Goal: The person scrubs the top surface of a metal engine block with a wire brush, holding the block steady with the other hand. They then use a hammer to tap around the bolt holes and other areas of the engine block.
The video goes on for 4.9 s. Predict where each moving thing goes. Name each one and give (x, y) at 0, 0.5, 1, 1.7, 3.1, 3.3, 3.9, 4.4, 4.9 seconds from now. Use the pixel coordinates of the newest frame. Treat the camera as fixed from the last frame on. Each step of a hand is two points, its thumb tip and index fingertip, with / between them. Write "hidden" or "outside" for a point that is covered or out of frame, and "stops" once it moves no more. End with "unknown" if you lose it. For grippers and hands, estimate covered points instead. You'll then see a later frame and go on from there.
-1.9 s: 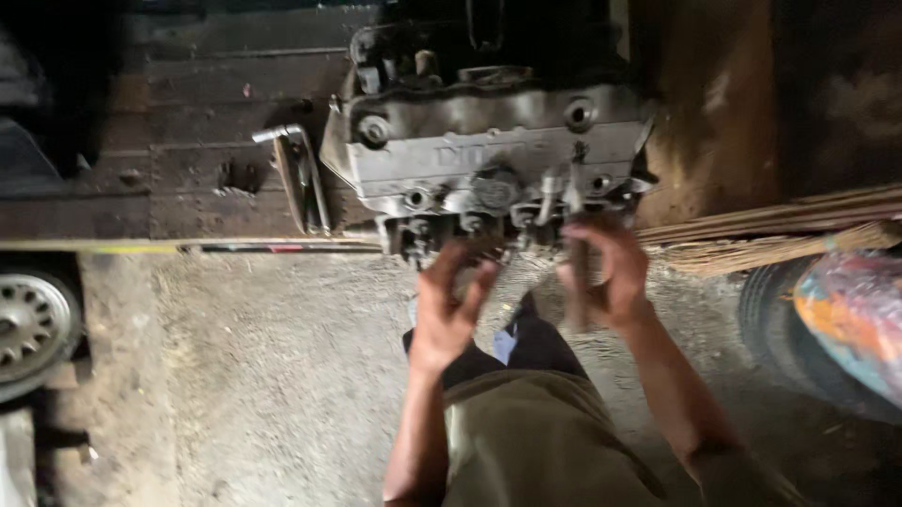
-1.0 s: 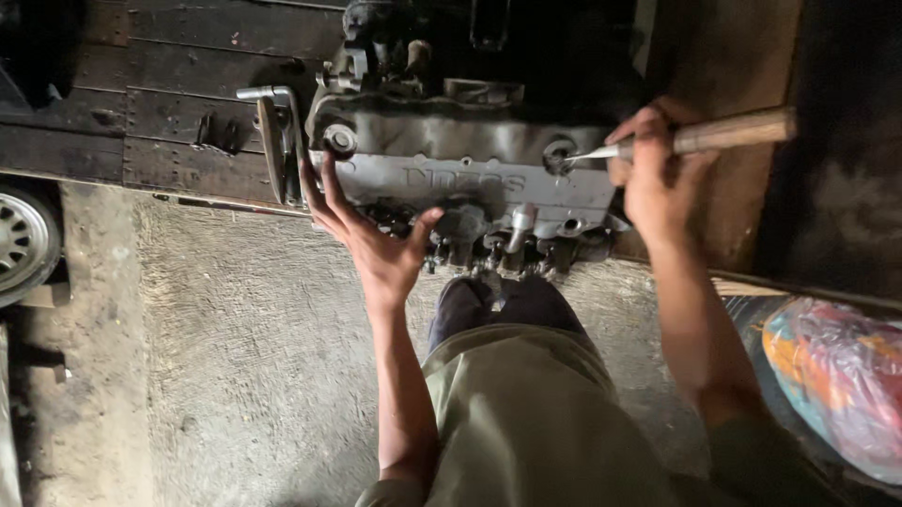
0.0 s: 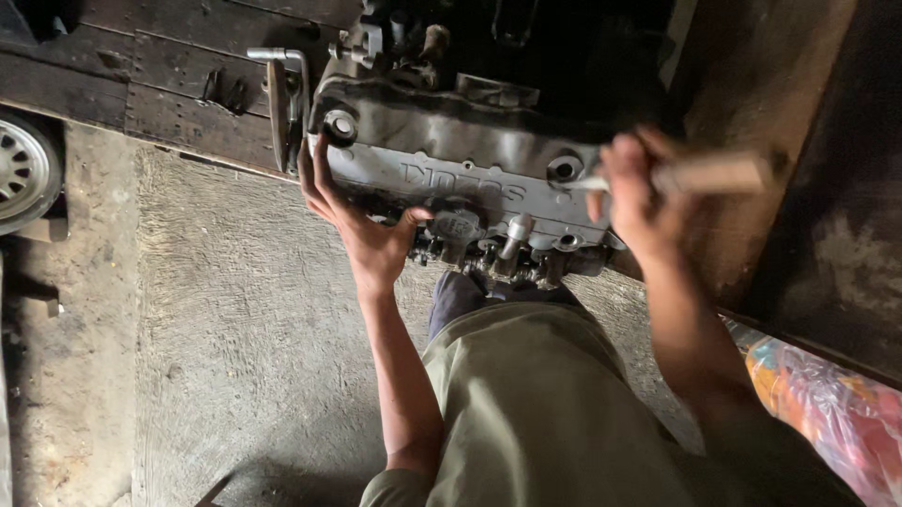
wooden-handled wire brush: (674, 176) (662, 177) (681, 188) (709, 175) (673, 173) (679, 190) (654, 198) (675, 186) (645, 188)
left hand: (433, 215)/(320, 153) (430, 217)/(314, 161) (433, 217)/(315, 152) (432, 218)/(300, 165) (431, 215)/(297, 162) stops
right hand: (623, 149)/(623, 180) (617, 142)/(615, 166) (642, 152)/(639, 173) (680, 146)/(670, 187) (635, 147)/(631, 179) (647, 163)/(636, 196) (619, 173)/(601, 180) (636, 163)/(630, 193) (596, 156)/(607, 187)

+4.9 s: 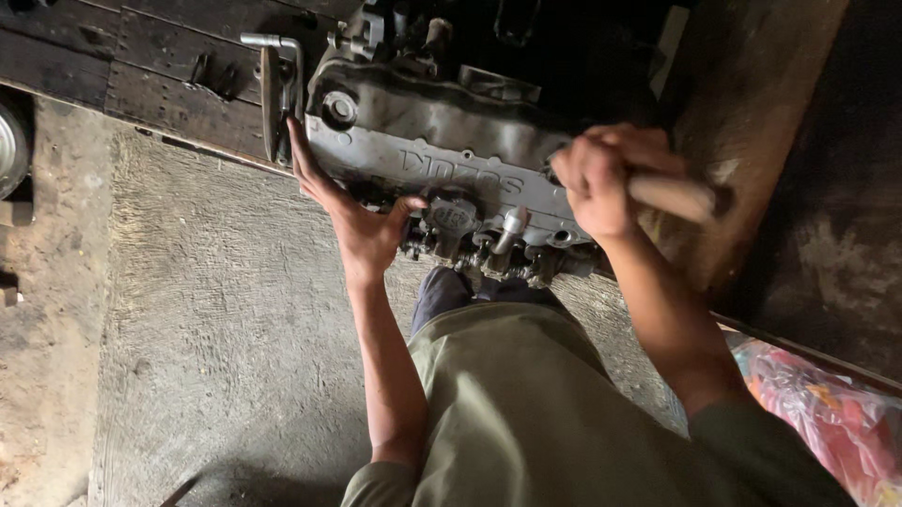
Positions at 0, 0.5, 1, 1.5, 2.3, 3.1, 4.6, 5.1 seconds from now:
wooden-handled wire brush: (638, 184) (703, 194) (646, 178) (644, 167) (567, 144) (634, 116) (673, 158) (606, 165)
right hand: (594, 152)/(602, 183) (690, 168)/(671, 193) (596, 144)/(610, 176) (604, 146)/(598, 181) (508, 135)/(555, 184) (590, 84)/(587, 124) (648, 115)/(643, 167) (574, 132)/(587, 172)

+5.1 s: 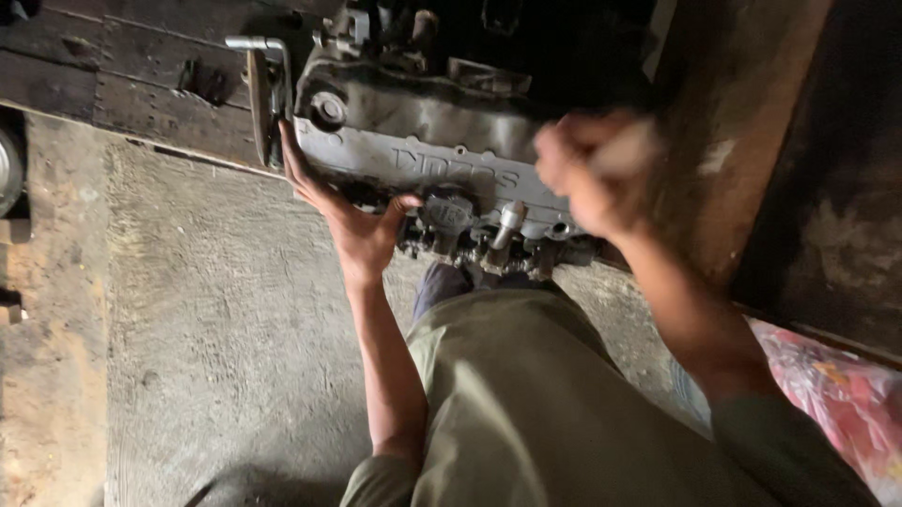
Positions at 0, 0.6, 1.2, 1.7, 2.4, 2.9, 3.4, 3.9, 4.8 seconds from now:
wooden-handled wire brush: (603, 159) (649, 121) (632, 137) (635, 161) (588, 108) (653, 138) (647, 137) (608, 136) (649, 166)
right hand: (569, 128)/(584, 167) (590, 76)/(604, 140) (595, 83)/(612, 139) (599, 125)/(597, 163) (538, 92)/(565, 149) (608, 105)/(607, 144) (601, 113)/(613, 157) (556, 112)/(574, 151) (610, 137)/(611, 180)

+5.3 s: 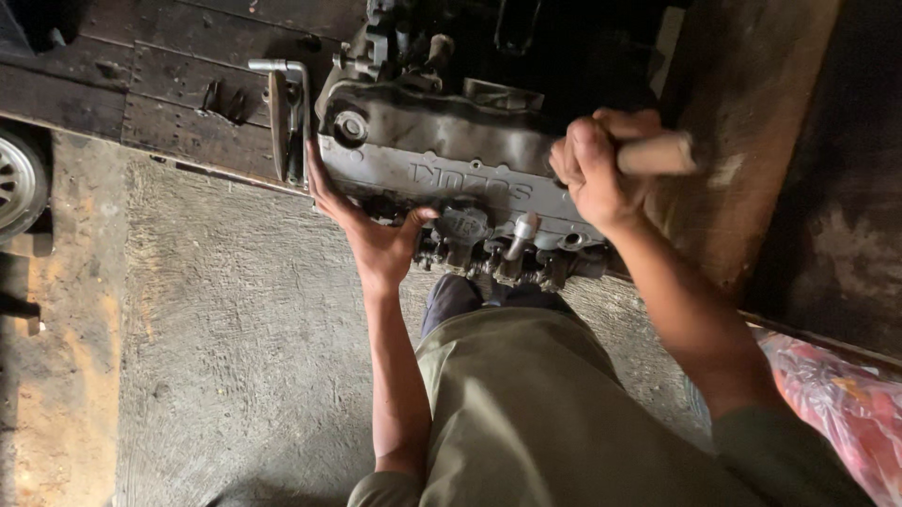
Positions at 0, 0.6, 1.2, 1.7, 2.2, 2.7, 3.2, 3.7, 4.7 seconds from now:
wooden-handled wire brush: (626, 158) (706, 131) (642, 154) (684, 163) (692, 295) (672, 291) (682, 224) (716, 166) (629, 168)
right hand: (592, 138)/(606, 171) (659, 115)/(664, 164) (596, 123)/(606, 166) (642, 142)/(653, 186) (672, 261)/(660, 273) (644, 281)/(636, 285) (640, 202)/(642, 211) (685, 132)/(675, 169) (581, 153)/(594, 150)

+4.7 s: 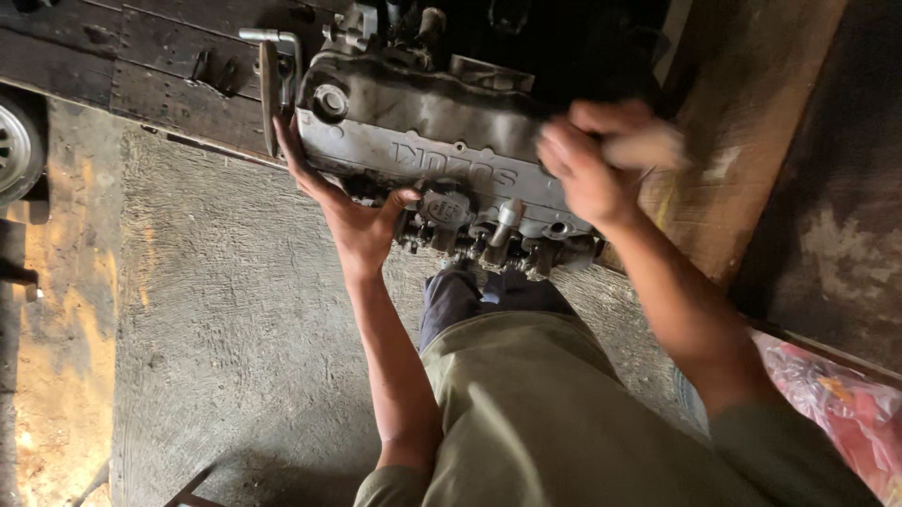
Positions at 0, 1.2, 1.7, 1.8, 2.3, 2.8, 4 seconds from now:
wooden-handled wire brush: (612, 151) (787, 196) (747, 221) (750, 222) (747, 226) (748, 224) (758, 240)
left hand: (416, 199)/(282, 146) (457, 200)/(418, 160) (547, 208)/(541, 165) (546, 210)/(541, 169) (542, 211)/(542, 185) (542, 196)/(547, 177) (558, 206)/(560, 172)
right hand: (564, 135)/(574, 130) (769, 153)/(752, 197) (729, 187)/(725, 224) (728, 189)/(726, 224) (728, 194)/(727, 228) (729, 194)/(727, 226) (743, 208)/(737, 237)

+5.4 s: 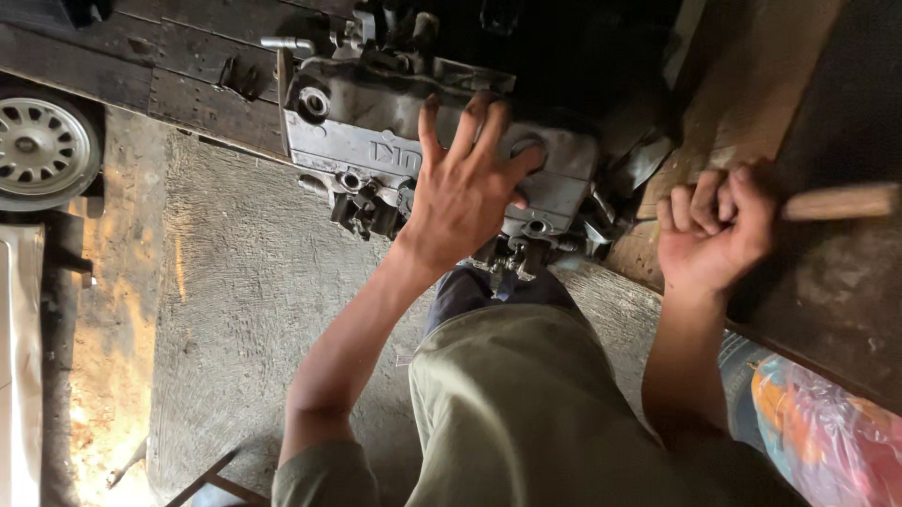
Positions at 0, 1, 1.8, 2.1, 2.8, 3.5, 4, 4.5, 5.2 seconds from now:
wooden-handled wire brush: (765, 208) (636, 130) (604, 126) (708, 165) (594, 126) (524, 114) (547, 100) (651, 77) (551, 303)
left hand: (526, 200)/(533, 153) (440, 202)/(319, 155) (442, 201)/(389, 148) (436, 203)/(387, 151) (431, 199)/(378, 146) (435, 197)/(384, 146) (429, 200)/(379, 156) (425, 201)/(338, 159) (419, 218)/(331, 186)
right hand: (746, 172)/(728, 217) (585, 105)/(596, 141) (551, 100)/(574, 121) (671, 139)/(665, 164) (566, 100)/(578, 131) (491, 84)/(513, 130) (507, 68)/(521, 105) (612, 41)/(608, 85) (535, 279)/(527, 261)

